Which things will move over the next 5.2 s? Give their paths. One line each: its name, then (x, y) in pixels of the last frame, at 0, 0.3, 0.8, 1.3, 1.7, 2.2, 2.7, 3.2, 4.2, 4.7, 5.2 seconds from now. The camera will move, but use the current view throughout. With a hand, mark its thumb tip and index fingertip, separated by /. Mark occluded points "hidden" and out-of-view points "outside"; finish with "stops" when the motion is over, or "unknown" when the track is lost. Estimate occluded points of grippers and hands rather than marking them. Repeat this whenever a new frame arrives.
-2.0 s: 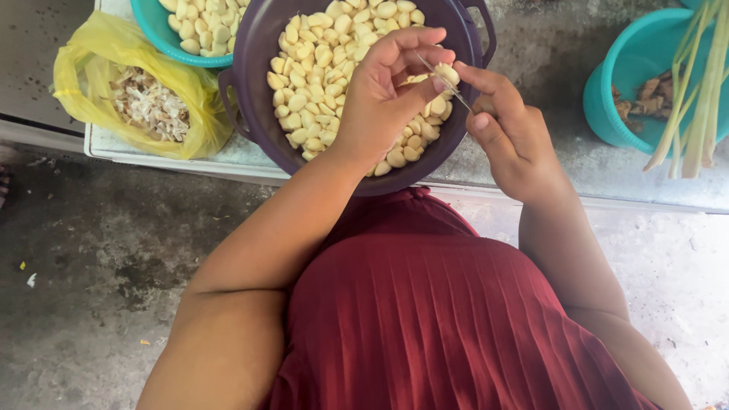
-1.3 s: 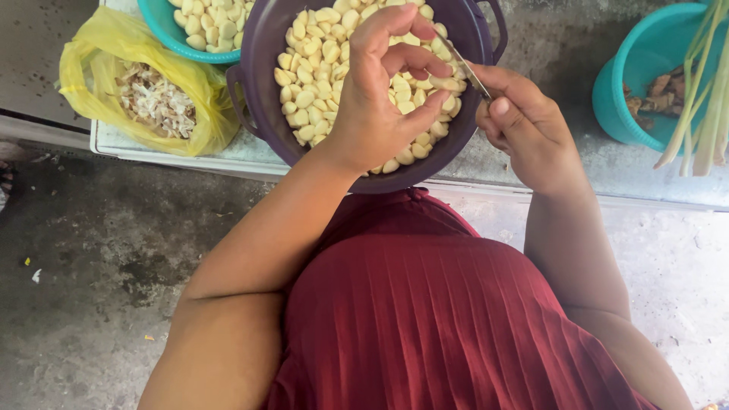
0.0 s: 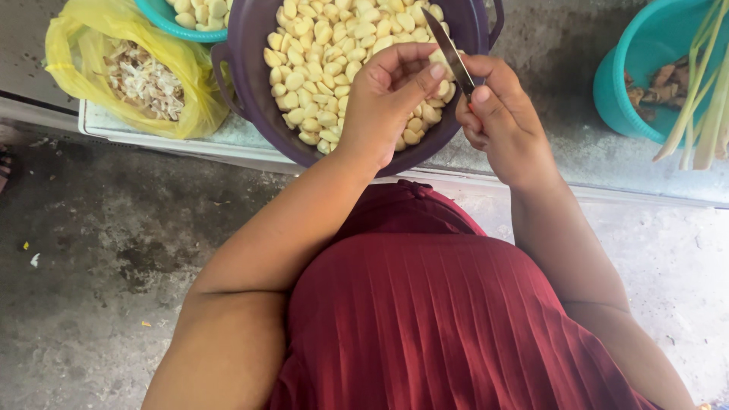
small knife with orange handle: (465, 82) (470, 78) (473, 79) (472, 79) (473, 79) (480, 77) (428, 71) (262, 90) (312, 127) (469, 141) (530, 118)
garlic clove: (441, 60) (444, 63) (445, 67) (445, 71) (445, 73) (451, 64) (351, 52) (163, 95) (177, 10) hidden hidden
left hand: (438, 69)/(440, 46) (435, 72)/(438, 54) (438, 75)/(440, 59) (443, 77)/(437, 66) (442, 79)/(439, 64) (441, 71)/(447, 43) (342, 63)/(333, 31) (158, 104)/(138, 79) (188, 29)/(168, 22) (345, 33)/(344, 2) unknown
right hand: (482, 91)/(459, 68) (485, 87)/(463, 71) (488, 87)/(466, 75) (486, 90)/(465, 75) (486, 86)/(466, 75) (494, 79)/(472, 67) (444, 62)/(414, 55) (263, 100)/(250, 75) (306, 155)/(318, 95) (448, 164)/(481, 119) (515, 142)/(539, 88)

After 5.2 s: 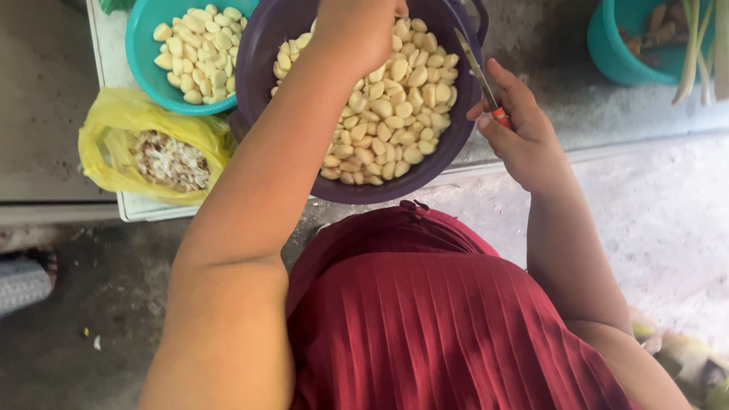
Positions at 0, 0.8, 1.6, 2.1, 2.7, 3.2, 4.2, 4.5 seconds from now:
small knife with orange handle: (487, 91) (474, 81) (337, 109) (325, 110) (312, 116) (318, 118) (328, 108) (317, 110)
garlic clove: hidden hidden (327, 91) (315, 90) (302, 99) (296, 102) (310, 97) (308, 98)
right hand: (478, 118)/(490, 59) (476, 112)/(471, 56) (351, 121)/(336, 76) (340, 125)/(322, 79) (325, 130)/(305, 92) (328, 130)/(310, 89) (343, 126)/(320, 87) (333, 128)/(311, 91)

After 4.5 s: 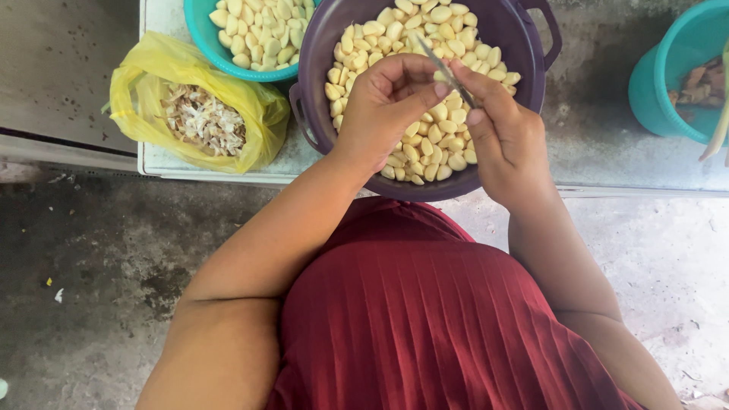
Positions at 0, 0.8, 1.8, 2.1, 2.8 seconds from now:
small knife with orange handle: (462, 92) (479, 88) (353, 94) (305, 102) (286, 106)
garlic clove: (442, 79) (452, 76) (322, 91) (234, 90) (228, 98)
left hand: (441, 92)/(439, 72) (446, 87)/(447, 63) (316, 102)/(313, 77) (236, 98)/(231, 79) (221, 100)/(221, 86)
right hand: (475, 114)/(463, 71) (489, 103)/(470, 63) (367, 105)/(347, 74) (302, 96)/(283, 73) (282, 127)/(283, 64)

